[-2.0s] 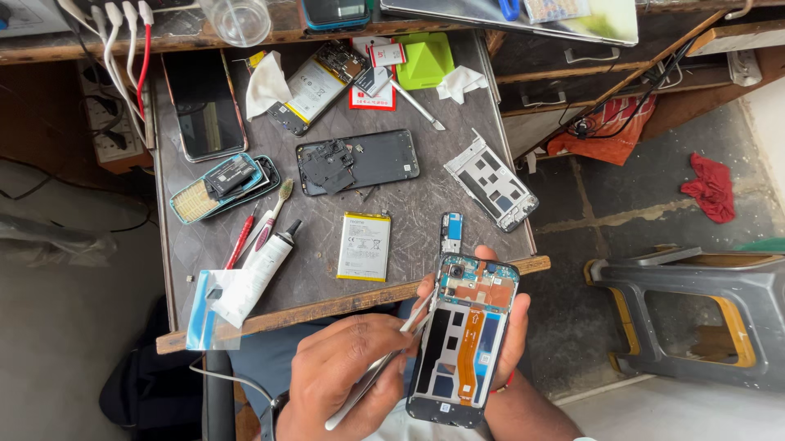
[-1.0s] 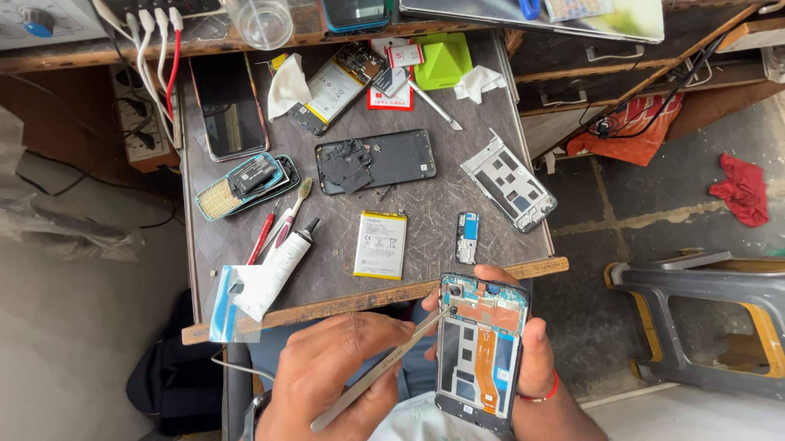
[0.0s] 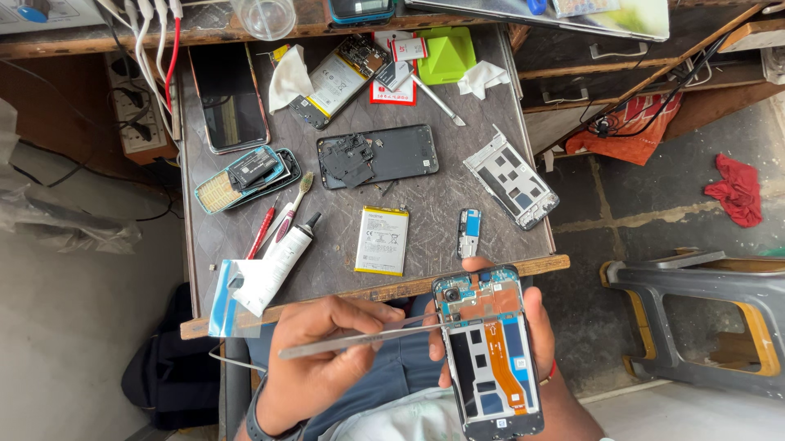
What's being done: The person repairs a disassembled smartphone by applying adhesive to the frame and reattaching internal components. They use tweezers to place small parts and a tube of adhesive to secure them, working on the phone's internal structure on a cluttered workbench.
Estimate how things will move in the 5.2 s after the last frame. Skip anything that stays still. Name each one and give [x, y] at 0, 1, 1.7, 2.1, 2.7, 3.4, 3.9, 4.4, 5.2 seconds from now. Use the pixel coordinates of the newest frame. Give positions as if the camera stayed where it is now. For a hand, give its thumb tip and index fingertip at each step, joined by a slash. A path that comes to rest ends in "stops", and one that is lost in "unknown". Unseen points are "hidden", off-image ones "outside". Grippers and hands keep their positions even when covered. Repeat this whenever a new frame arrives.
phone frame with orange flex cable: [488, 353] [459, 343] [456, 347] [455, 351] [439, 337] [438, 330] [437, 330] [439, 327] [442, 334]
metal tweezers: [361, 339] [383, 355] [380, 369] [412, 360] [384, 332] [405, 343] [408, 362] [431, 398] hidden
phone motherboard with copper shield: [477, 296] [460, 281] [451, 284] [443, 291] [442, 291] [442, 289] [440, 306] [444, 334] [443, 336]
left hand: [373, 345]/[370, 334] [392, 344]/[383, 331] [393, 351]/[393, 335] [409, 363]/[409, 352] [389, 324]/[385, 282] [425, 316]/[415, 285] [423, 325]/[418, 303] [412, 355]/[436, 333] [358, 301]/[350, 294]
right hand: [536, 286]/[464, 262] [506, 280]/[452, 254] [494, 274]/[441, 255] [480, 277]/[432, 260] [488, 289]/[424, 261] [487, 293]/[425, 258] [483, 280]/[422, 258] [487, 279]/[425, 257] [490, 283]/[415, 282]

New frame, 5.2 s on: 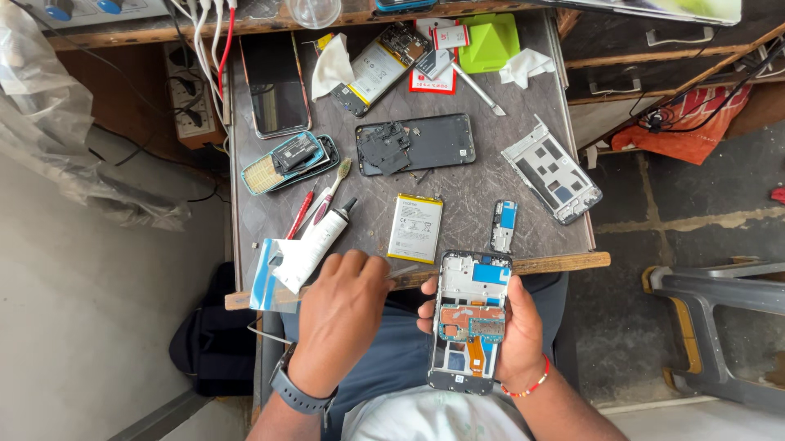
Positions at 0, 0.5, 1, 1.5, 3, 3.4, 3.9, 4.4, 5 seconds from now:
phone frame with orange flex cable: [470, 321] [468, 321] [460, 324] [449, 349] [444, 350] [443, 337] [474, 325] [497, 315] [500, 275]
phone motherboard with copper shield: [471, 323] [470, 324] [463, 321] [442, 288] [446, 300] [443, 292] [411, 262] [402, 238] [413, 236]
left hand: [387, 284]/[380, 277] [374, 284]/[391, 260] [438, 349]/[454, 308] [429, 321]/[435, 309] [434, 328]/[434, 304] [421, 314]/[415, 282] [384, 273]/[378, 257] [378, 243]/[372, 227] [295, 223]/[299, 224]
right hand: [522, 273]/[444, 268] [521, 272]/[438, 273] [510, 270]/[446, 250] [480, 287]/[427, 292] [475, 300]/[419, 299] [483, 293]/[428, 300] [529, 288]/[454, 266] [556, 278]/[480, 252] [567, 231]/[488, 211]

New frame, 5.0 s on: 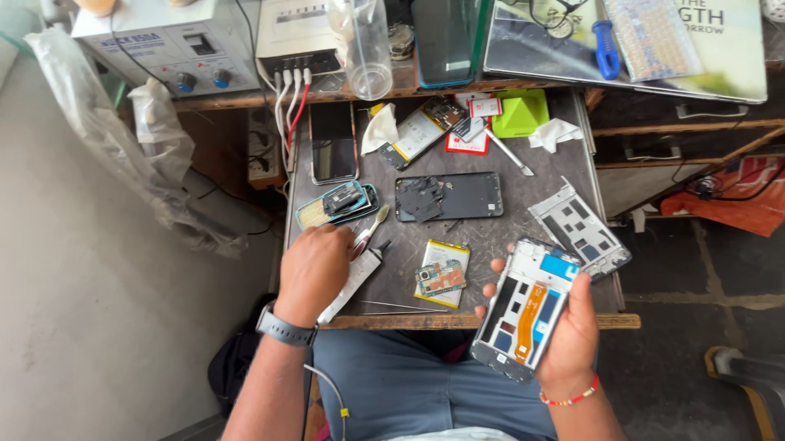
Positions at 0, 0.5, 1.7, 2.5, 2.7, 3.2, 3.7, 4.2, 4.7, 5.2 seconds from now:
phone frame with orange flex cable: [526, 310] [533, 307] [483, 351] [504, 361] [517, 371] [519, 336] [524, 338] stops
adhesive tube: [352, 282] hidden [416, 296] [442, 285] [410, 282] [387, 337] [407, 333] [432, 358] [445, 369] [444, 372]
left hand: [346, 246]/[349, 247] [409, 224]/[405, 194] [383, 257]/[388, 250] [426, 295]/[459, 261] [411, 276]/[409, 234] [338, 326]/[403, 310] [380, 328]/[412, 304] [423, 366]/[432, 329] [448, 376]/[454, 336] [446, 375]/[454, 338]
right hand: [593, 273]/[517, 249] [601, 271]/[520, 247] [540, 306]/[437, 325] [556, 316]/[465, 323] [577, 332]/[475, 327] [588, 321]/[502, 282] [596, 330]/[513, 284] [605, 337]/[515, 282] [597, 364]/[515, 291] [595, 367]/[512, 293]

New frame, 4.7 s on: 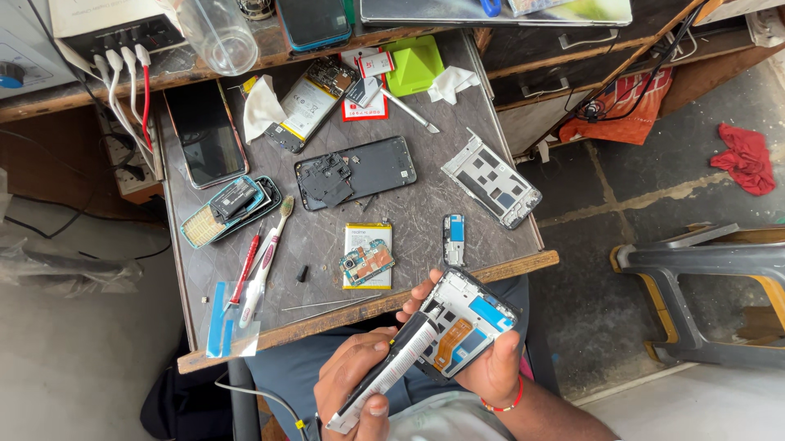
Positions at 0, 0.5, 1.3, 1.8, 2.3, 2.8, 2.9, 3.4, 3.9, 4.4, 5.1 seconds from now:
phone frame with orange flex cable: [456, 325] [456, 325] [456, 328] [455, 328] [461, 341] [459, 347] [459, 347] [459, 348] [461, 344] [464, 343] [466, 339]
adhesive tube: [384, 371] [384, 373] [384, 371] [383, 374] [344, 363] [356, 370] [357, 369] [355, 367] [358, 372] [360, 378] [360, 386]
left hand: [380, 394]/[381, 343] [379, 393]/[382, 345] [382, 392]/[380, 345] [381, 395]/[379, 347] [312, 382]/[337, 339] [335, 390]/[351, 348] [334, 388]/[351, 346] [334, 385]/[351, 344] [337, 386]/[354, 349] [342, 391]/[364, 356] [345, 398]/[366, 362]
right hand: [521, 335]/[435, 274] [520, 338]/[432, 277] [517, 343]/[433, 278] [519, 343]/[433, 279] [505, 279]/[427, 289] [494, 278]/[426, 296] [493, 278]/[426, 295] [497, 282]/[425, 298] [504, 280]/[428, 295] [509, 277]/[433, 293] [512, 275]/[437, 291]

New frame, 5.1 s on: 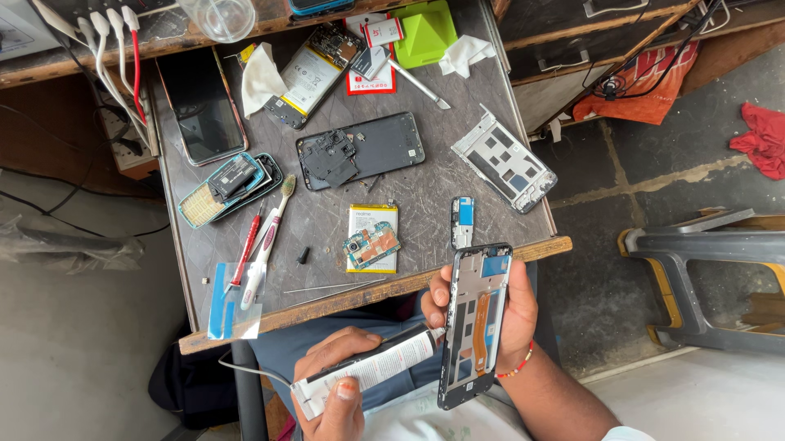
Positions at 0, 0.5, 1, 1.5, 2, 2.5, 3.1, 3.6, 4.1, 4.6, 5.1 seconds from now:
phone frame with orange flex cable: [475, 325] [473, 328] [471, 330] [461, 351] [464, 349] [436, 360] [439, 365] [442, 364] [436, 366] [436, 361] [459, 332]
adhesive tube: [365, 369] [364, 362] [362, 354] [333, 363] [367, 368] [348, 381] [363, 377] [367, 379] [359, 387] [365, 380] [316, 297]
small black tube cap: [304, 255] [304, 255] [304, 255] [304, 255] [326, 270] [355, 291] [380, 305] [392, 311] [379, 320] [381, 314] hidden
left hand: [350, 381]/[371, 345] [347, 373]/[369, 338] [349, 367]/[367, 328] [404, 353]/[371, 325] [308, 271]/[295, 244] [349, 305]/[353, 283] [371, 315]/[377, 298] [383, 326]/[386, 306] [378, 329]/[386, 309] [378, 325]/[383, 310] [314, 218]/[305, 204]
right hand: [525, 260]/[446, 274] [519, 263]/[443, 279] [518, 266]/[441, 281] [510, 289]/[430, 315] [507, 291]/[422, 326] [464, 321]/[377, 331] [469, 330]/[385, 340] [474, 327]/[391, 338] [457, 323]/[386, 358] [457, 312]/[395, 363] [498, 278]/[413, 300]

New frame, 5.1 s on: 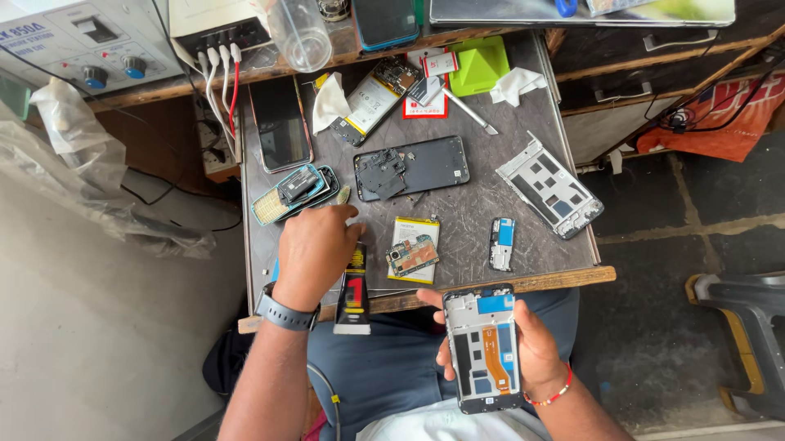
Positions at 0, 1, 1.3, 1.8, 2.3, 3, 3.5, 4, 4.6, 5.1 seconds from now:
phone frame with orange flex cable: [483, 348] [512, 326] [492, 331] [480, 330] [477, 329] [465, 359] [472, 394] [476, 398] [471, 403] [470, 403]
adhesive tube: [353, 289] [337, 255] stops
left hand: [360, 227]/[353, 214] [413, 247]/[417, 243] [414, 282]/[426, 265] [411, 289]/[418, 275] [421, 280]/[415, 252] [420, 336]/[422, 335] [438, 379]/[438, 375] [450, 388]/[449, 382] [452, 394]/[452, 385] [452, 394]/[452, 385]
right hand: [526, 299]/[442, 312] [568, 281]/[477, 274] [544, 292]/[459, 276] [532, 290]/[450, 286] [528, 288]/[447, 285] [510, 320]/[444, 312] [510, 370]/[498, 337] [485, 367]/[479, 335] [474, 373]/[459, 340] [468, 378]/[451, 340]

